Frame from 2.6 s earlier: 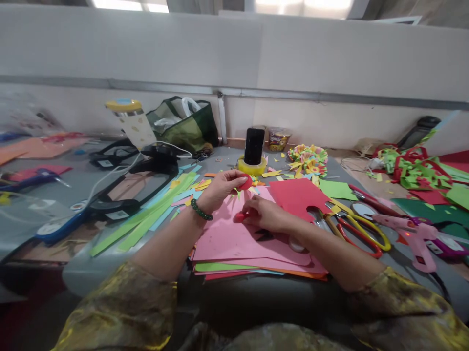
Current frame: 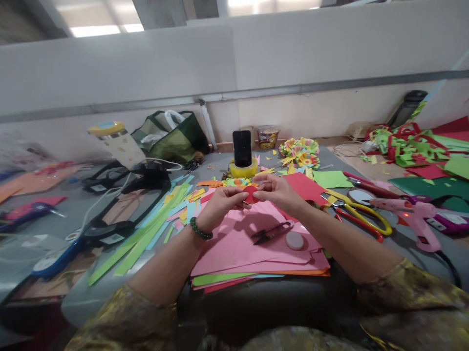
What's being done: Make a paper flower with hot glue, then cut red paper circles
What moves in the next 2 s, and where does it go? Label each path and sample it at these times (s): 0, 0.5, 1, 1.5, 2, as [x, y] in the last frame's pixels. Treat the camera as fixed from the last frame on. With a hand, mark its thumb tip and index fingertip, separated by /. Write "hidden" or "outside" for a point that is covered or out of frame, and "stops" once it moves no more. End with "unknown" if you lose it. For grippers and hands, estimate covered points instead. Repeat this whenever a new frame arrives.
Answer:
right hand: [253, 195]/[253, 182] [253, 193]/[253, 180] [256, 184]/[256, 178] [253, 195]/[252, 184] [252, 195]/[252, 183]

